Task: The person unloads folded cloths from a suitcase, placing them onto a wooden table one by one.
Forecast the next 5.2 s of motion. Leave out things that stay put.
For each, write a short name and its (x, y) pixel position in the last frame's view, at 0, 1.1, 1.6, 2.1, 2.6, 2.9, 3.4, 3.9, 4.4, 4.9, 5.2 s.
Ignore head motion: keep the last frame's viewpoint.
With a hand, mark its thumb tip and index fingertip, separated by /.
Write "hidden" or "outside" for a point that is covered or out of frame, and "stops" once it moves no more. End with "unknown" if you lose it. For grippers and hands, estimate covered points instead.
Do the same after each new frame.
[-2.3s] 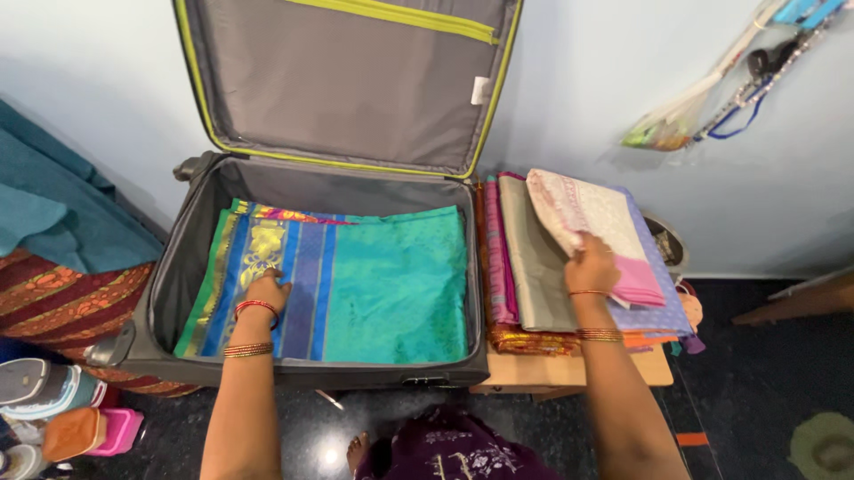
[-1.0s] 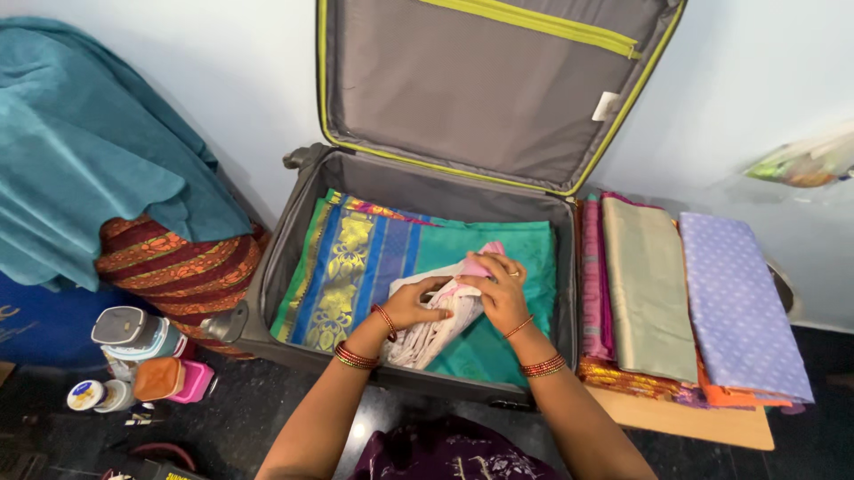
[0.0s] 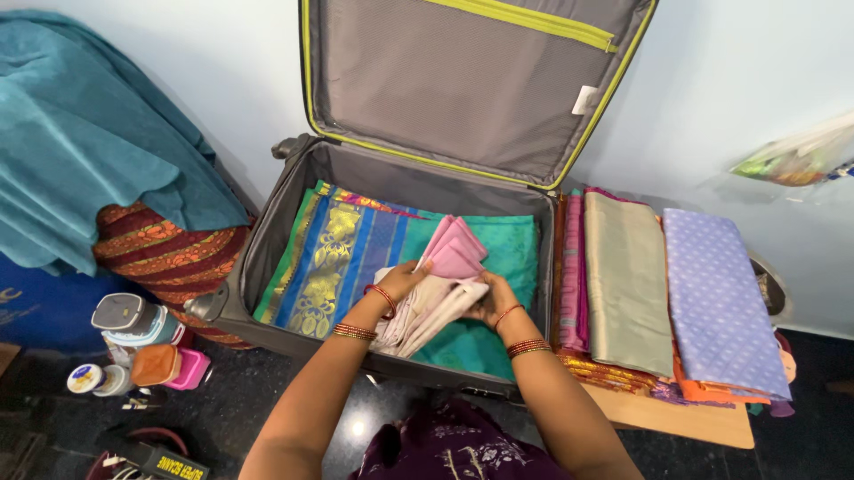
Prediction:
cream cloth with pink border: (434, 291) (409, 271) (420, 277) (428, 272) (501, 257) stops
beige silk cloth with magenta tassels: (628, 284) (628, 284) (628, 284) (628, 284) (628, 284) (638, 276) (625, 207) (407, 174) (401, 275) stops
left hand: (432, 264)/(420, 263) (319, 265)/(314, 272) (300, 264)/(280, 264) (324, 270)/(313, 270) (327, 271)/(318, 273) (326, 264)/(320, 266) (345, 253)/(337, 254) (334, 228)/(343, 229) (360, 254)/(354, 247) (436, 285)/(427, 278) (488, 317)/(491, 302)
right hand: (477, 275)/(459, 280) (518, 276)/(515, 244) (508, 276)/(536, 263) (491, 304)/(507, 306) (603, 275)/(628, 264) (621, 287)/(629, 254) (650, 212)/(648, 173) (438, 143)/(437, 107) (479, 278)/(488, 263) (473, 263)/(488, 256) (478, 270)/(485, 263)

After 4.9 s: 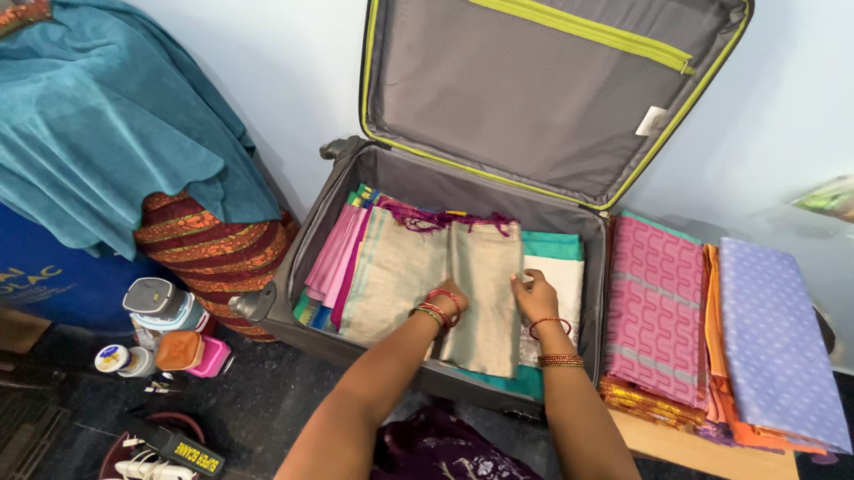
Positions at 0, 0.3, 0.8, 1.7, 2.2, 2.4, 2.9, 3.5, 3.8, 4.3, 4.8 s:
beige silk cloth with magenta tassels: (434, 287) (438, 289) (448, 288) (454, 292) (456, 288) (455, 288) (457, 287) (442, 291) stops
left hand: (471, 299)/(461, 291) (525, 336)/(528, 321) (389, 270)/(351, 265) (392, 271)/(362, 251) (390, 267)/(368, 249) (389, 266)/(376, 244) (374, 257)/(370, 247) (387, 256)/(372, 234) (412, 287)/(381, 250) stops
right hand: (512, 280)/(527, 273) (517, 287)/(523, 280) (533, 292)/(538, 290) (531, 294)/(541, 291) (530, 292)/(540, 288) (529, 292)/(539, 288) (537, 286)/(544, 278) (567, 303)/(580, 295) (528, 290)/(550, 271) (525, 287)/(561, 273) (526, 292)/(563, 273)

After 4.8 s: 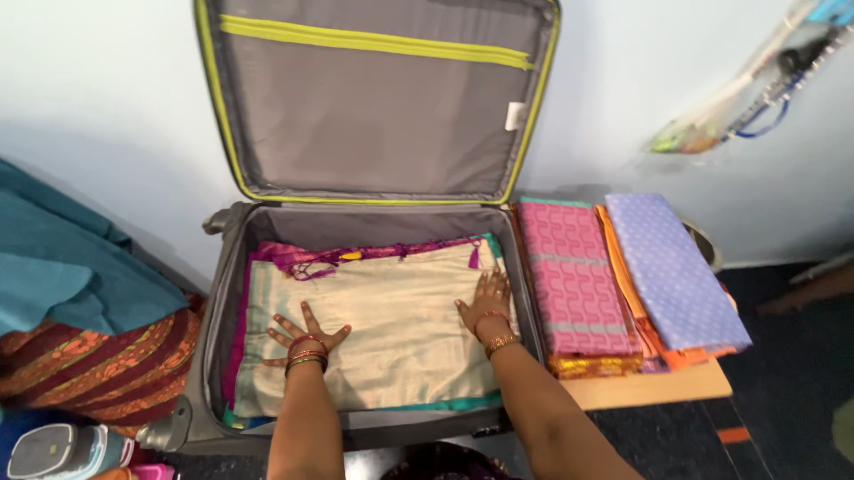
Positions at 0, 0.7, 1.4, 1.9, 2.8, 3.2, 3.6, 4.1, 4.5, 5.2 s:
pink patterned cloth with red border: (574, 277) (566, 271) (542, 266) (540, 266) (454, 263) (373, 321) (377, 324) (375, 323) stops
left hand: (352, 328)/(303, 303) (388, 316)/(369, 305) (470, 275)/(494, 276) (500, 304)/(501, 286) (319, 285)/(321, 262) (261, 331)/(251, 322) (241, 329)/(244, 332) (227, 314)/(236, 330) (242, 320)/(228, 322) (313, 334)/(292, 339)
right hand: (457, 300)/(485, 271) (599, 302)/(611, 295) (545, 308)/(583, 276) (557, 289)/(566, 267) (601, 245)/(605, 229) (484, 303)/(490, 286) (487, 323)/(507, 296) (475, 310)/(478, 276) (460, 371)/(448, 323) (635, 278)/(668, 263)

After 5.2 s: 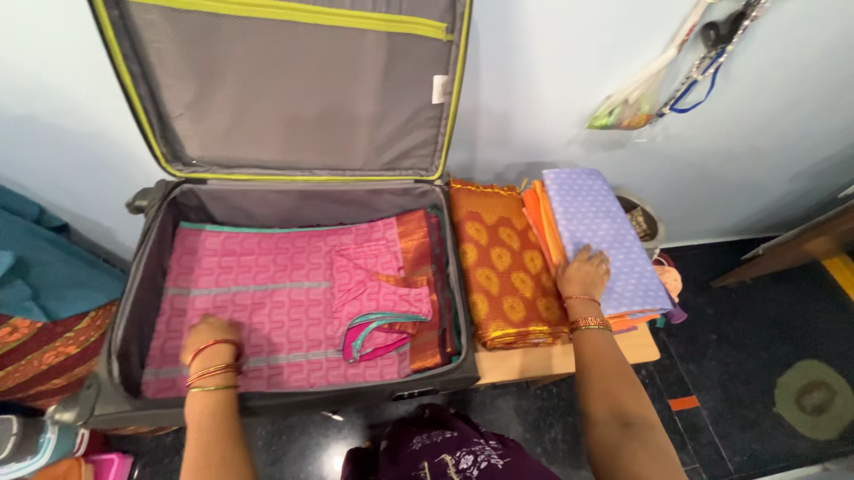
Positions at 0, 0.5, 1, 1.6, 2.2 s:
lavender dotted cloth with orange border: (600, 240) (606, 243) (595, 233) (514, 237) (418, 150)
left hand: (234, 323)/(213, 329) (217, 325)/(202, 334) (222, 324)/(204, 333) (222, 320)/(206, 325) (227, 312)/(215, 316)
right hand: (561, 259)/(591, 243) (586, 263)/(597, 249) (596, 254)/(597, 248) (521, 244)/(520, 238) (433, 112)/(431, 90)

